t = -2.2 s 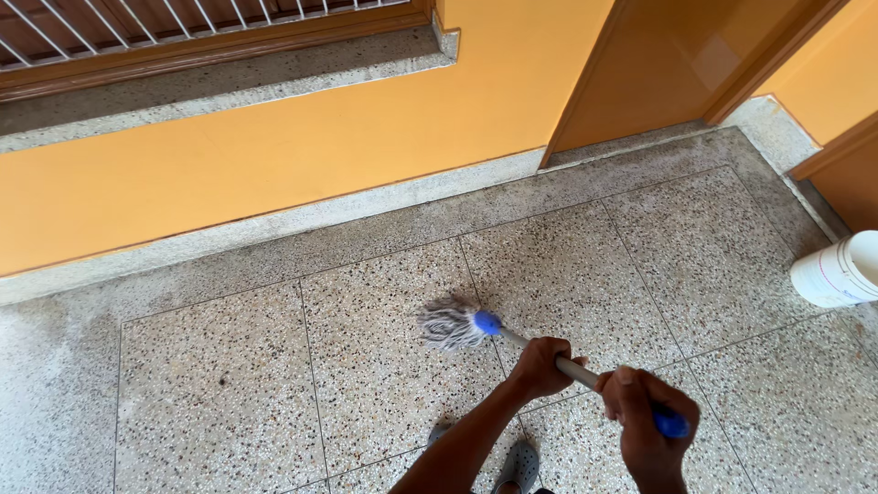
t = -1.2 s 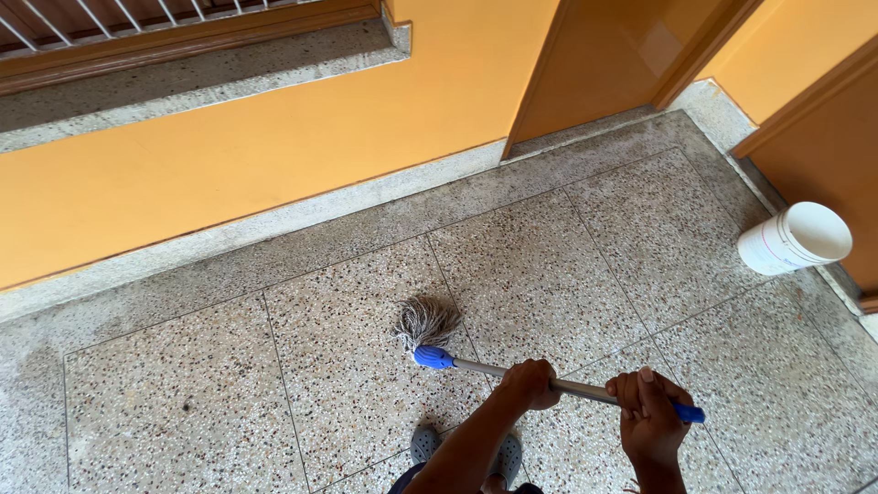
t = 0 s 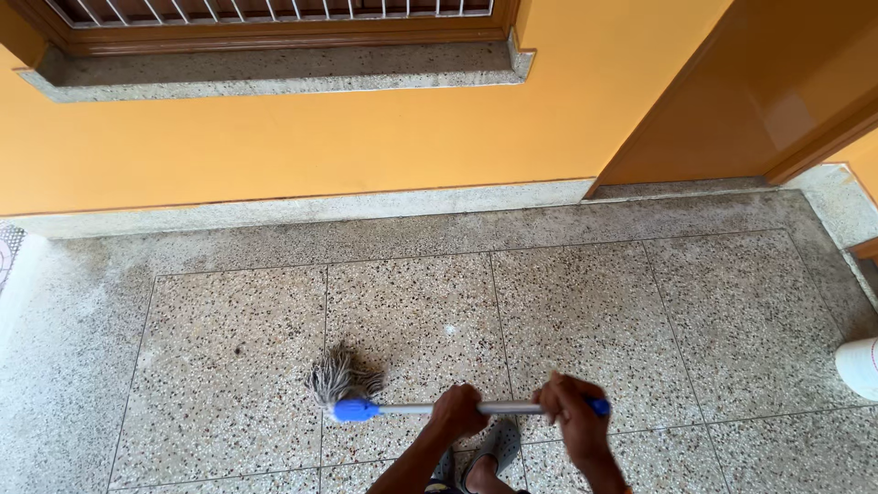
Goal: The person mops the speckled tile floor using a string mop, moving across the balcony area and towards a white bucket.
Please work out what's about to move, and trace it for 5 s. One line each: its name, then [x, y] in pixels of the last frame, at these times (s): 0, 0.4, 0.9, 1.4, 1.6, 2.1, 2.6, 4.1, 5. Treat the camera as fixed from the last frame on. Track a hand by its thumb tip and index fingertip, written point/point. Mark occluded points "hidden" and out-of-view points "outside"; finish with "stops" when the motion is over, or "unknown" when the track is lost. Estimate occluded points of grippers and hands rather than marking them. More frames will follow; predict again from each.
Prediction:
string mop with gray and blue handle: [425, 409] [505, 368] [542, 342] [522, 337] [508, 344] [501, 342] [562, 306] [548, 313] [453, 317]
left hand: [482, 416]/[478, 414] [565, 394]/[556, 397] [566, 392]/[565, 386] [551, 381]/[550, 374] [543, 384]/[541, 378] [544, 374]/[541, 369] [607, 339]/[590, 341] [589, 360]/[582, 358] [504, 347]/[499, 349]
right hand: [562, 376]/[557, 412] [687, 382]/[669, 430] [632, 406]/[610, 433] [641, 392]/[619, 417] [641, 389]/[627, 419] [667, 354]/[646, 380] [708, 326]/[683, 356] [688, 337]/[674, 361] [580, 301]/[575, 329]

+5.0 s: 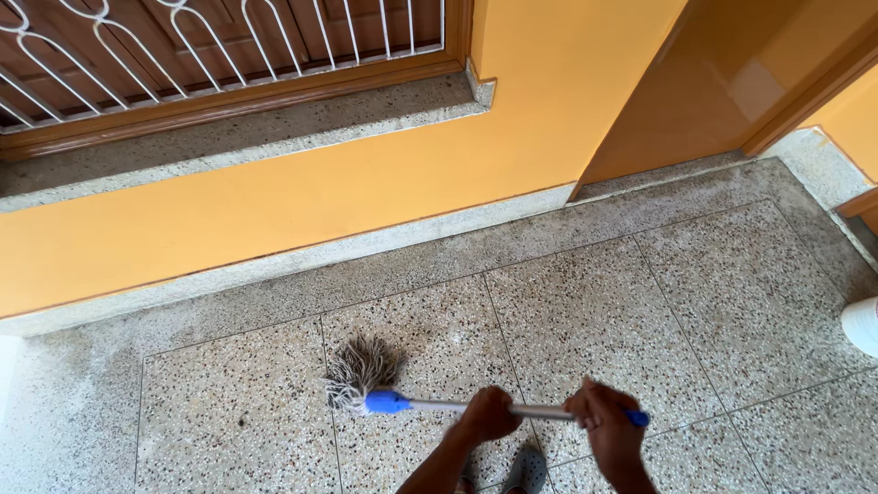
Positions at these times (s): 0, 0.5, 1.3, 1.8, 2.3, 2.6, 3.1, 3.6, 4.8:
string mop with gray and blue handle: [456, 406] [519, 367] [535, 362] [497, 353] [434, 359] [400, 371] [430, 352] [512, 281] [582, 256]
left hand: [516, 419]/[510, 421] [576, 393]/[562, 393] [576, 408]/[572, 398] [540, 396]/[539, 388] [489, 386]/[485, 378] [456, 389]/[450, 381] [493, 359]/[489, 358] [563, 319]/[559, 312] [613, 302]/[605, 298]
right hand: [592, 386]/[592, 421] [668, 401]/[647, 437] [667, 422]/[651, 456] [614, 399]/[604, 436] [553, 366]/[547, 400] [517, 352]/[517, 385] [558, 309]/[552, 344] [619, 286]/[611, 324] [674, 274]/[663, 296]

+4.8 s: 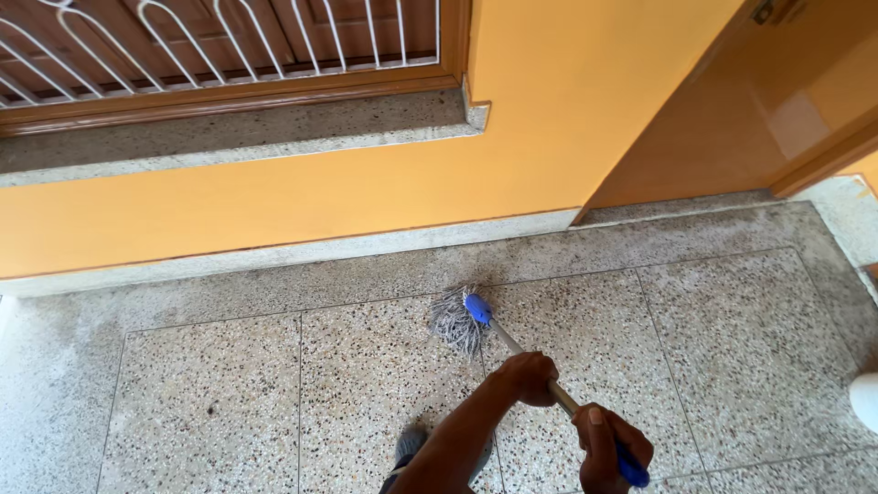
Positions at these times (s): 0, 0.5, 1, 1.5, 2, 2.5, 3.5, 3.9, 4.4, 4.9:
string mop with gray and blue handle: [516, 349] [497, 346] [416, 349] [336, 347] [384, 304] [400, 296] [347, 307] [306, 328] [354, 338] [450, 319]
left hand: [550, 398]/[544, 390] [542, 391]/[534, 383] [460, 387]/[454, 383] [392, 378]/[387, 376] [446, 348]/[441, 344] [438, 348]/[434, 344] [400, 344]/[397, 340] [367, 351]/[364, 346] [421, 355]/[420, 356] [506, 347]/[493, 345]
right hand: [599, 410]/[583, 433] [623, 393]/[611, 427] [535, 381]/[526, 408] [441, 359]/[430, 384] [456, 328]/[437, 358] [422, 354]/[410, 360] [430, 331]/[421, 359] [399, 318]/[396, 345] [464, 320]/[457, 355] [522, 332]/[508, 366]

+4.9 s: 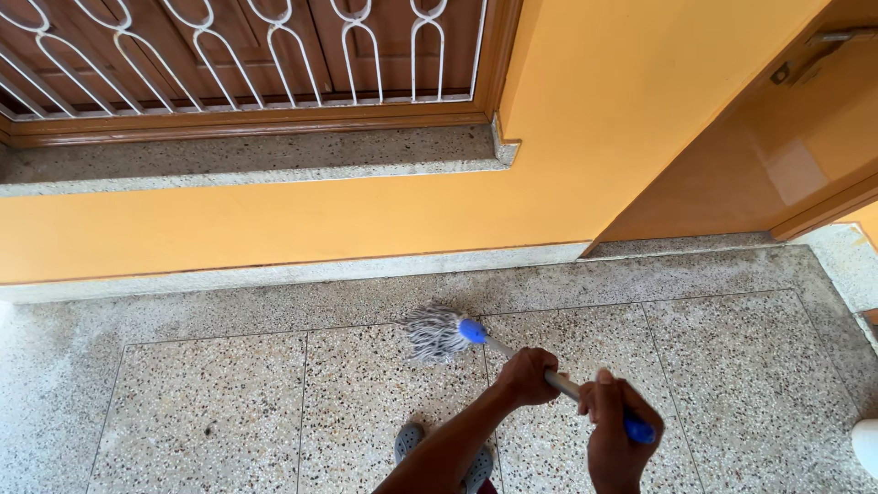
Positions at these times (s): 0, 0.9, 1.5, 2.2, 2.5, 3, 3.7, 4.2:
string mop with gray and blue handle: [510, 355] [559, 388] [525, 377] [447, 340] [406, 360] [350, 414] [352, 475] [332, 482]
left hand: [560, 385]/[545, 383] [602, 420]/[597, 415] [568, 405]/[564, 401] [462, 357]/[466, 339] [479, 380]/[491, 361] outside [384, 459]/[342, 462] [381, 486]/[341, 483]
right hand: [605, 377]/[589, 412] [699, 408]/[695, 442] [653, 386]/[650, 419] [473, 319]/[470, 344] [442, 364]/[442, 376] [382, 408]/[385, 431] [372, 444]/[374, 451] [361, 462]/[350, 466]

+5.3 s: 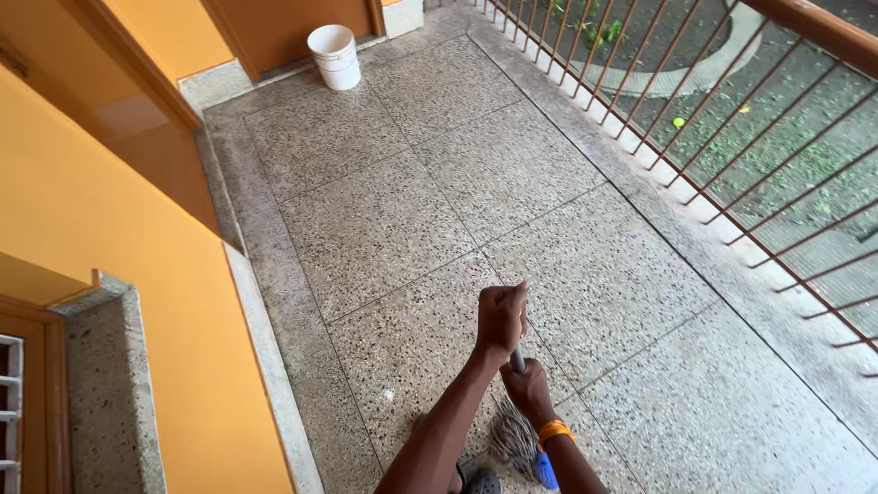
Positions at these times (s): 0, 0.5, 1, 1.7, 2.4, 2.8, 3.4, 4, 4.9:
string mop with gray and blue handle: [520, 370] [545, 413] [506, 366] [461, 311] [452, 319] [459, 351] [463, 343] [482, 339] [470, 236]
left hand: [525, 283]/[515, 319] [566, 343]/[547, 368] [489, 281]/[479, 312] [454, 276]/[445, 308] [415, 245]/[410, 282] [410, 283]/[408, 312] [431, 281]/[422, 310] [450, 267]/[443, 293] [487, 235]/[465, 250]
right hand: [505, 362]/[515, 381] [526, 408]/[534, 427] [489, 356]/[486, 360] [439, 321]/[442, 317] [436, 326]/[442, 329] [448, 360]/[453, 366] [456, 355]/[462, 359] [467, 346]/[473, 354] [451, 253]/[456, 255]

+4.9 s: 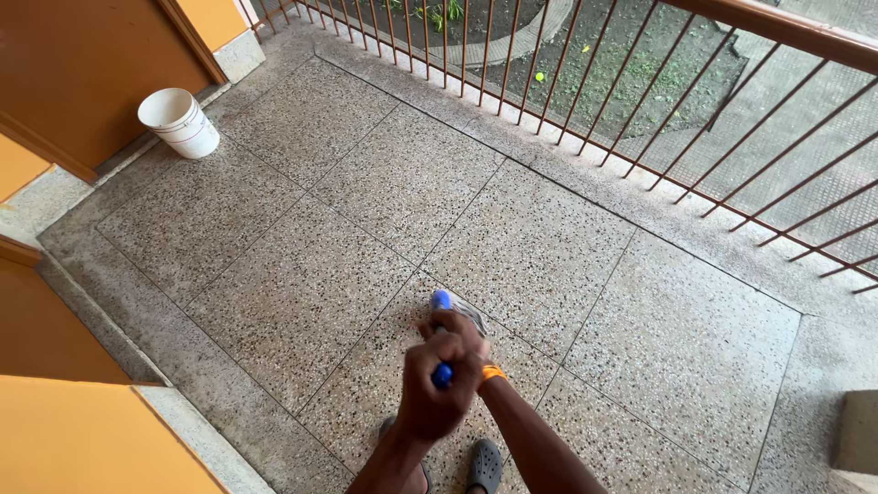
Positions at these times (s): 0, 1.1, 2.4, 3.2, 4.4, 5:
string mop with gray and blue handle: [442, 329] [392, 339] [480, 349] [457, 307] [438, 358] [401, 274]
left hand: [474, 351]/[456, 379] [336, 300]/[331, 335] [463, 337]/[449, 367] [450, 291]/[435, 325] [358, 311]/[356, 341] [354, 217]/[346, 249]
right hand: [421, 339]/[427, 338] [381, 343]/[389, 344] [447, 339]/[458, 339] [425, 312]/[430, 318] [416, 367]/[423, 369] [400, 262]/[403, 282]

